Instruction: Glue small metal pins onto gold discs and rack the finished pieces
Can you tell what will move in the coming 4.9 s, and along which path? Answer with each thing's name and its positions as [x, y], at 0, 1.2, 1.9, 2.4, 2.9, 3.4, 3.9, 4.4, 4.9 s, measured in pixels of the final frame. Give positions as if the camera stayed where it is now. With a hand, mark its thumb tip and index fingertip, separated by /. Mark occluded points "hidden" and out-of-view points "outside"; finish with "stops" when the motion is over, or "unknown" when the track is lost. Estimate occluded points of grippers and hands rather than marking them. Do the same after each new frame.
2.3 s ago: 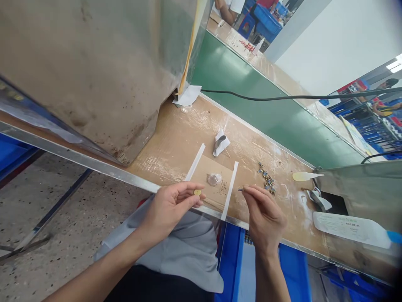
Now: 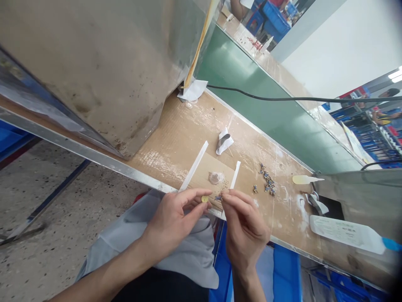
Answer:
gold disc: [205, 199] [208, 204] [208, 209] [210, 214] [212, 213] [221, 222] [244, 235] hidden hidden
small metal pin: [218, 198] [212, 205] [211, 212] [212, 217] [213, 223] [224, 231] [246, 243] hidden hidden
left hand: [210, 204]/[215, 194] [211, 209]/[221, 197] [209, 212]/[221, 206] [207, 219]/[220, 218] [209, 215]/[215, 219] [213, 224]/[217, 232] [242, 237]/[237, 244] [240, 255]/[233, 245] [237, 251]/[230, 244]
right hand: [225, 201]/[223, 199] [220, 209]/[215, 207] [220, 223]/[212, 220] [214, 234]/[207, 229] [220, 218]/[216, 213] [226, 224]/[223, 223] [247, 242]/[253, 236] [274, 250]/[270, 252] [265, 243]/[265, 243]

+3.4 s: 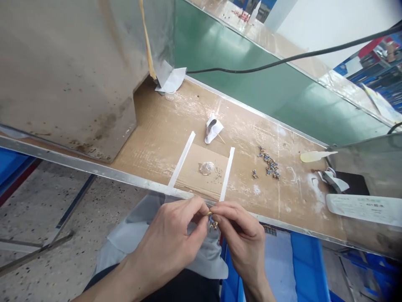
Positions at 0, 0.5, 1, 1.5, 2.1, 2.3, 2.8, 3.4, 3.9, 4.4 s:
gold disc: [210, 214] [240, 225] hidden hidden hidden hidden hidden hidden hidden hidden
small metal pin: [213, 223] [242, 233] hidden hidden hidden hidden hidden hidden hidden hidden
left hand: [202, 216]/[205, 224] [237, 226]/[234, 235] [241, 245]/[235, 235] [237, 241]/[231, 235] [234, 240]/[229, 233] [232, 240]/[227, 232] [234, 239]/[229, 235] [233, 239]/[229, 234] [229, 237]/[223, 231] [226, 234]/[225, 233]
right hand: [215, 215]/[210, 215] [243, 232]/[247, 225] [287, 236]/[283, 238] [279, 229]/[280, 230] [279, 231]/[281, 231] [277, 231]/[279, 230] [274, 232]/[277, 231] [275, 230]/[278, 230] [276, 229]/[278, 230] [326, 244]/[326, 241]

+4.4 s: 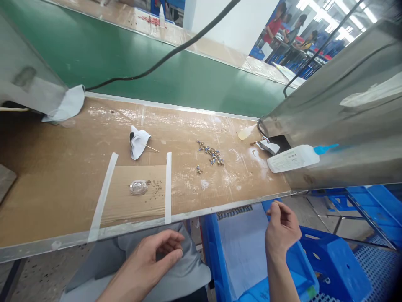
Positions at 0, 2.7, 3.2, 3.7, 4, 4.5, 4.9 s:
small metal pin: [199, 170] [183, 184] [128, 193] [128, 192] [127, 193] [132, 188] [133, 186]
right hand: [274, 204]/[276, 200] [185, 185]/[182, 185] [134, 192]/[123, 196] [132, 191]/[122, 194] [133, 192]/[120, 195] [136, 187]/[126, 188] [138, 186]/[128, 187]

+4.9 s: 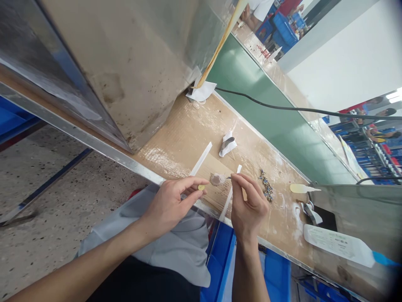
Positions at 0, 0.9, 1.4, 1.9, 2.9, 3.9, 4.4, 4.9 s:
gold disc: [202, 187] [210, 198] [210, 200] [211, 202] [212, 207] [218, 211] [220, 213] [232, 228]
small metal pin: [229, 177] [218, 199] [216, 200] [216, 202] [214, 211] [219, 222] [222, 220] [231, 224]
left hand: [204, 191]/[210, 184] [213, 203]/[222, 191] [213, 203]/[223, 192] [212, 205]/[223, 195] [209, 209]/[221, 206] [211, 214]/[216, 220] [220, 216]/[219, 224] [234, 227]/[230, 241]
right hand: [236, 180]/[231, 176] [224, 203]/[222, 199] [222, 204]/[221, 201] [223, 209]/[221, 206] [217, 224]/[214, 221] [222, 215]/[222, 213] [225, 216]/[225, 213] [239, 225]/[231, 224]

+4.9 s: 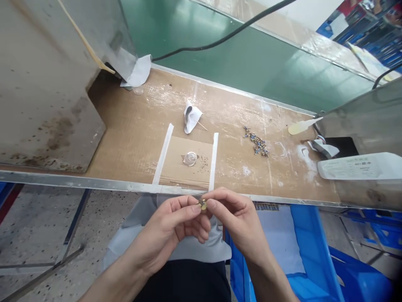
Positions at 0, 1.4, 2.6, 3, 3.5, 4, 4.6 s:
gold disc: [203, 206] hidden [266, 236] hidden hidden hidden hidden
small metal pin: [202, 202] hidden [273, 238] hidden hidden hidden hidden
left hand: [206, 204]/[206, 219] [245, 218]/[238, 225] [268, 238]/[268, 258] [239, 226]/[235, 236] [236, 227]/[229, 232] [236, 223]/[230, 229] [230, 224]/[225, 233]
right hand: [209, 201]/[203, 202] [292, 201]/[292, 204] [275, 241]/[283, 236] [293, 212]/[292, 210] [283, 204]/[285, 205] [284, 203]/[286, 204] [275, 155]/[266, 153]

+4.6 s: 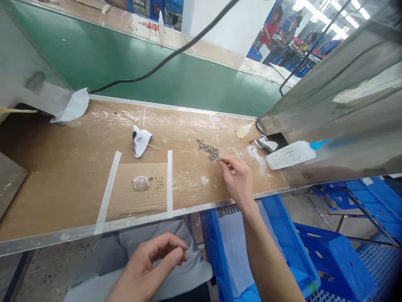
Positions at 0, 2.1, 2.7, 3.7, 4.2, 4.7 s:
gold disc: hidden hidden [83, 206] [84, 200] stops
gold disc: hidden hidden hidden hidden [86, 217] [115, 213]
small metal pin: [218, 159] [185, 182] [179, 181] [177, 184] stops
right hand: [221, 162]/[216, 162] [188, 181]/[187, 180] [184, 183]/[181, 183] [183, 185]/[177, 186] stops

